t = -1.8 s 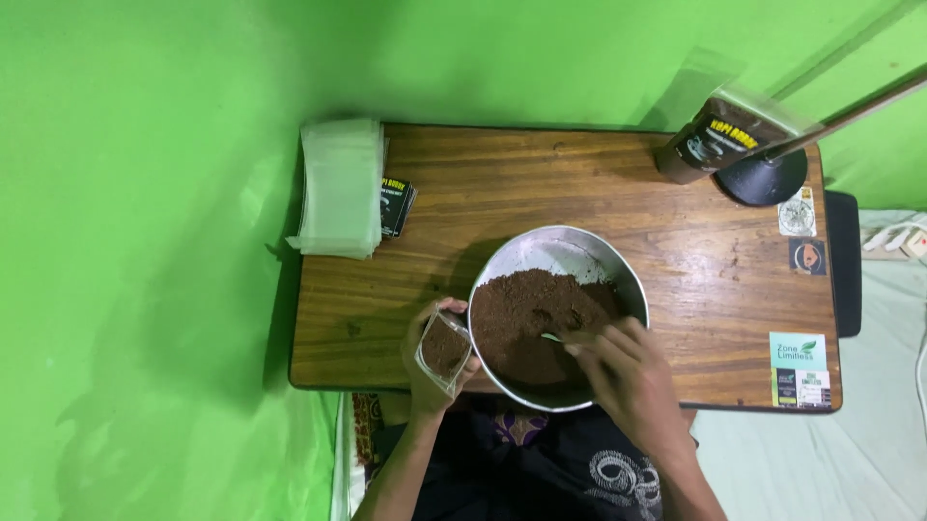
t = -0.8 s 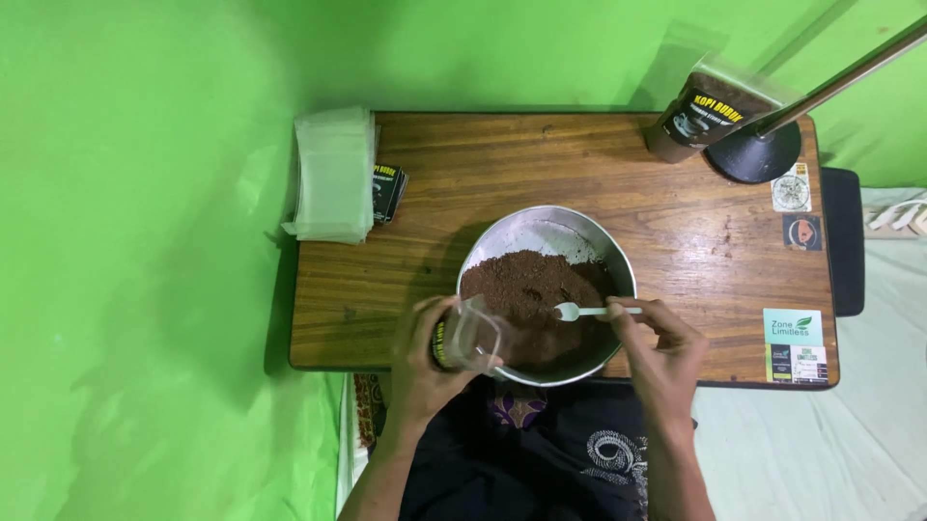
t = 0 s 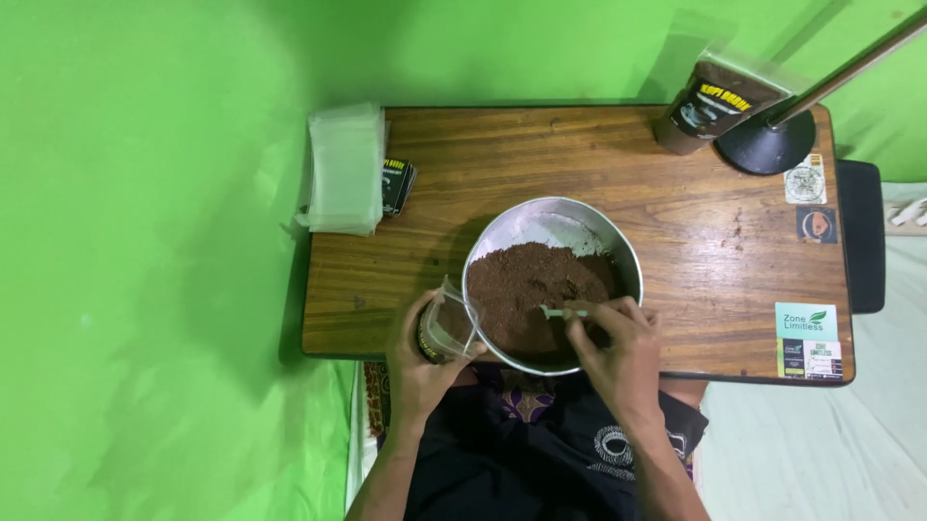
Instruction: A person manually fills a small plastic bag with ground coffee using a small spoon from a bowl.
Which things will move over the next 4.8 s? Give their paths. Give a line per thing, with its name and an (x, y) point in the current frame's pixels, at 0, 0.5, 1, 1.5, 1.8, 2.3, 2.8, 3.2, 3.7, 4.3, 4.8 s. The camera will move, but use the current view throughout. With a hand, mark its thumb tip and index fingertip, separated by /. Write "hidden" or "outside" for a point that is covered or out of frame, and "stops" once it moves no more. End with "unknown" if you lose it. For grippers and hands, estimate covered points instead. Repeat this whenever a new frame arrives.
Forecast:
small white plastic spoon: (568, 314) (544, 322) (568, 320) (586, 317) (578, 308) (585, 305) (585, 308) (574, 301) (556, 321) (592, 297) (578, 306)
open clear coffee pouch with black label: (448, 326) (483, 333) (447, 325) (485, 332) (472, 330) (455, 325) (472, 320) (444, 319) (488, 320) (461, 318) (483, 319)
left hand: (489, 347)/(443, 298) (510, 370)/(469, 302) (490, 361)/(447, 295) (512, 371)/(470, 303) (507, 367)/(464, 302) (491, 353)/(449, 299) (495, 351)/(464, 290) (491, 343)/(443, 284) (505, 352)/(481, 290) (496, 343)/(456, 285) (500, 354)/(477, 288)
right hand: (573, 317)/(574, 319) (563, 336)/(561, 325) (572, 330)/(575, 313) (607, 322)/(612, 312) (602, 322)/(604, 312) (602, 311)/(602, 302) (611, 316)/(607, 307) (589, 305)/(586, 302) (581, 334)/(576, 329) (611, 301)/(609, 293) (612, 320)/(606, 315)

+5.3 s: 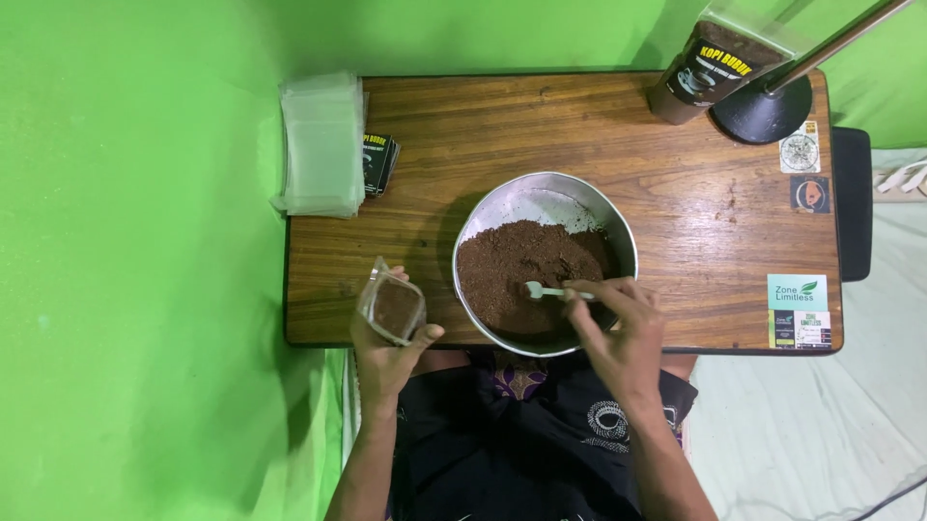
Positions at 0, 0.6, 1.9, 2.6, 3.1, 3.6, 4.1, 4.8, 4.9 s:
small white plastic spoon: (556, 292) (566, 304) (550, 295) (528, 308) (549, 297) (515, 317) (552, 300) (552, 294) (577, 282)
open clear coffee pouch with black label: (392, 305) (474, 318) (422, 298) (477, 314) (421, 305) (480, 320) (412, 305) (464, 310) (440, 307)
left hand: (448, 325)/(400, 271) (501, 351)/(459, 281) (472, 318)/(425, 269) (505, 349)/(465, 277) (469, 321)/(419, 271) (498, 349)/(471, 287) (465, 323)/(414, 270) (498, 347)/(455, 275) (485, 331)/(442, 274)
right hand: (572, 300)/(571, 295) (598, 323)/(597, 322) (562, 299)/(564, 301) (558, 325)/(559, 318) (566, 305)/(563, 301) (539, 329)/(534, 323) (564, 304)/(562, 301) (581, 318)/(584, 308) (604, 296)/(602, 287)

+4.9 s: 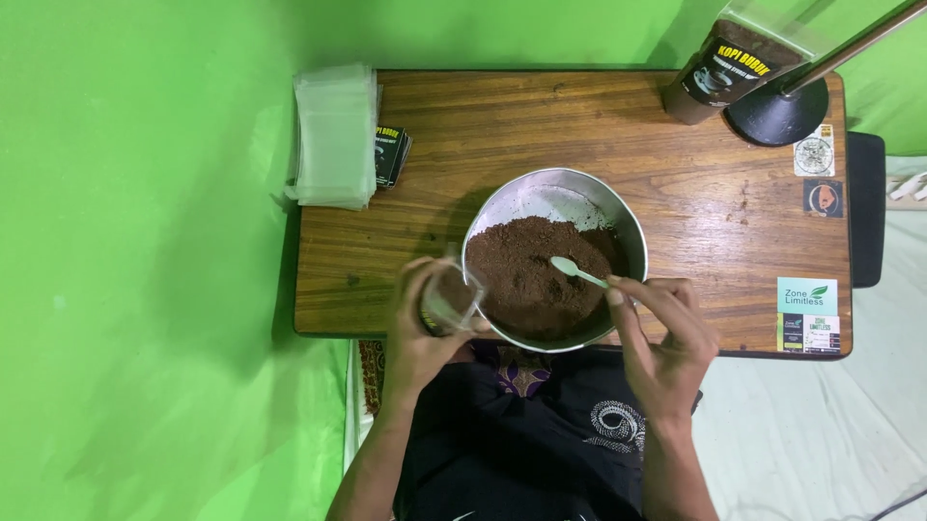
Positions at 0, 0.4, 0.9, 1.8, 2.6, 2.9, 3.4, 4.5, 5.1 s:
small white plastic spoon: (589, 278) (567, 295) (536, 301) (558, 291) (576, 292) (580, 280) (560, 281) (527, 259) (532, 256)
open clear coffee pouch with black label: (450, 298) (436, 299) (484, 300) (429, 320) (417, 284) (425, 283) (424, 283) (429, 282) (432, 283)
left hand: (495, 324)/(454, 265) (482, 316)/(431, 261) (508, 330)/(480, 266) (482, 322)/(427, 275) (461, 281)/(414, 245) (469, 280)/(421, 243) (470, 284)/(422, 244) (477, 279)/(420, 244) (477, 278)/(420, 243)
right hand: (616, 293)/(615, 284) (581, 302)/(582, 304) (563, 321)/(558, 311) (571, 295)/(574, 299) (592, 312)/(591, 295) (581, 298)/(583, 287) (568, 303)/(569, 288) (538, 275)/(545, 295) (549, 269)/(554, 285)

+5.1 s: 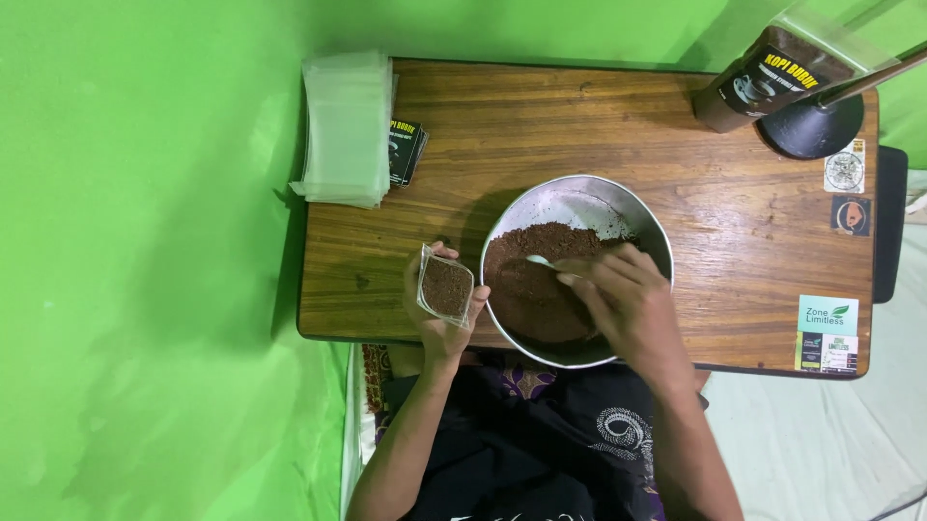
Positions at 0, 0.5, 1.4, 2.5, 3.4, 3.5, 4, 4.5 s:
small white plastic spoon: (550, 266) (604, 303) (608, 302) (623, 296) (594, 308) (585, 314) (617, 320) (598, 300)
open clear coffee pouch with black label: (445, 288) (436, 289) (431, 280) (477, 317) (474, 315) (468, 312) (493, 320) (438, 310)
left hand: (492, 285)/(434, 246) (483, 286)/(428, 247) (478, 278)/(425, 240) (507, 336)/(478, 281) (508, 344)/(471, 286) (506, 337)/(463, 279) (513, 347)/(481, 284) (493, 337)/(441, 274)
right hand: (568, 280)/(572, 297) (613, 315)/(616, 323) (622, 310)/(621, 302) (651, 292)/(652, 284) (609, 319)/(607, 311) (586, 318)/(588, 315) (642, 318)/(636, 313) (615, 308)/(615, 301)

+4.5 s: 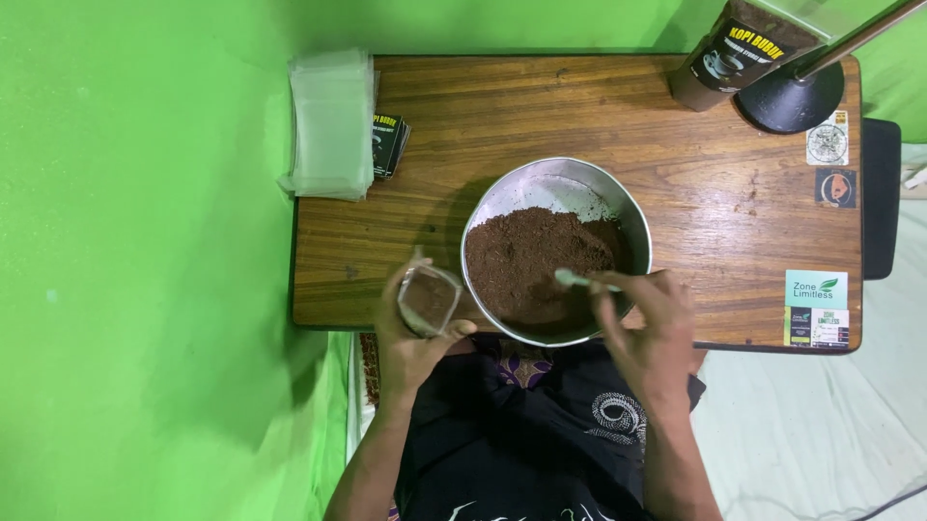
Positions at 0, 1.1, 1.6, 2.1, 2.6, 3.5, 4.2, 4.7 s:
small white plastic spoon: (585, 282) (595, 279) (594, 287) (565, 297) (578, 276) (591, 272) (590, 274) (600, 277)
open clear coffee pouch with black label: (427, 298) (452, 305) (463, 310) (476, 305) (425, 308) (457, 314) (457, 305) (471, 297)
left hand: (482, 322)/(429, 262) (491, 341)/(442, 267) (497, 344)/(448, 274) (495, 342)/(457, 272) (473, 313)/(423, 263) (498, 323)/(448, 273) (493, 350)/(466, 276) (505, 332)/(459, 264)
right hand: (602, 289)/(601, 283) (608, 291)/(610, 273) (608, 292)/(612, 280) (595, 310)/(596, 302) (598, 278)/(594, 276) (610, 277)/(606, 272) (609, 294)/(616, 283) (610, 287)/(617, 271)

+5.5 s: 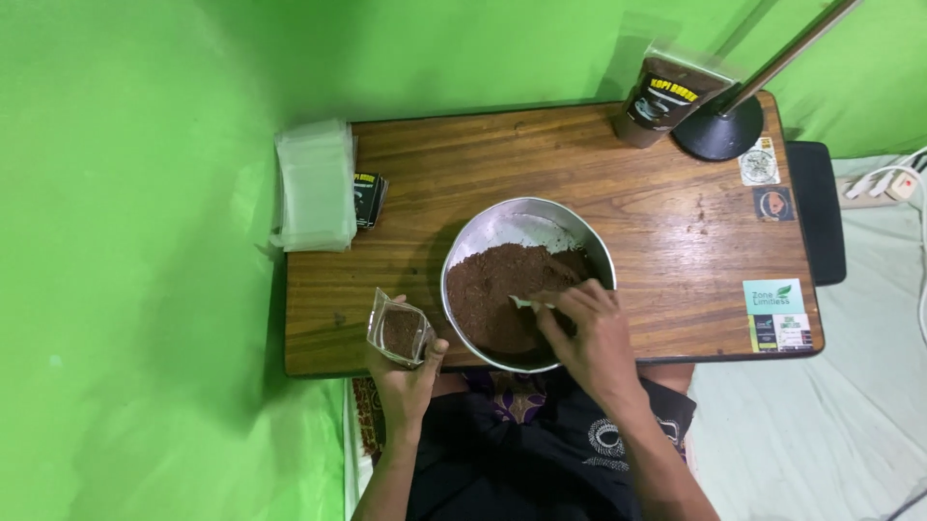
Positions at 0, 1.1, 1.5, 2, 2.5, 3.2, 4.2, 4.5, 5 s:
small white plastic spoon: (533, 304) (541, 310) (562, 315) (572, 308) (552, 290) stops
open clear coffee pouch with black label: (400, 331) (404, 348) (453, 348) (418, 346) (424, 349) (396, 358) (385, 357) (378, 380) (385, 380)
left hand: (449, 344)/(403, 300) (460, 359)/(418, 307) (492, 368)/(438, 309) (468, 365)/(397, 307) (423, 368)/(403, 325) (394, 378)/(365, 341) (376, 378)/(348, 346) (367, 378)/(335, 347) (375, 399)/(336, 359)
right hand: (536, 315)/(535, 296) (553, 313)/(550, 312) (581, 325)/(584, 311) (586, 315)/(588, 307) (462, 376)/(459, 327) (415, 385)/(402, 346) (405, 383)/(388, 334) (397, 387)/(378, 338) (404, 397)/(384, 345)

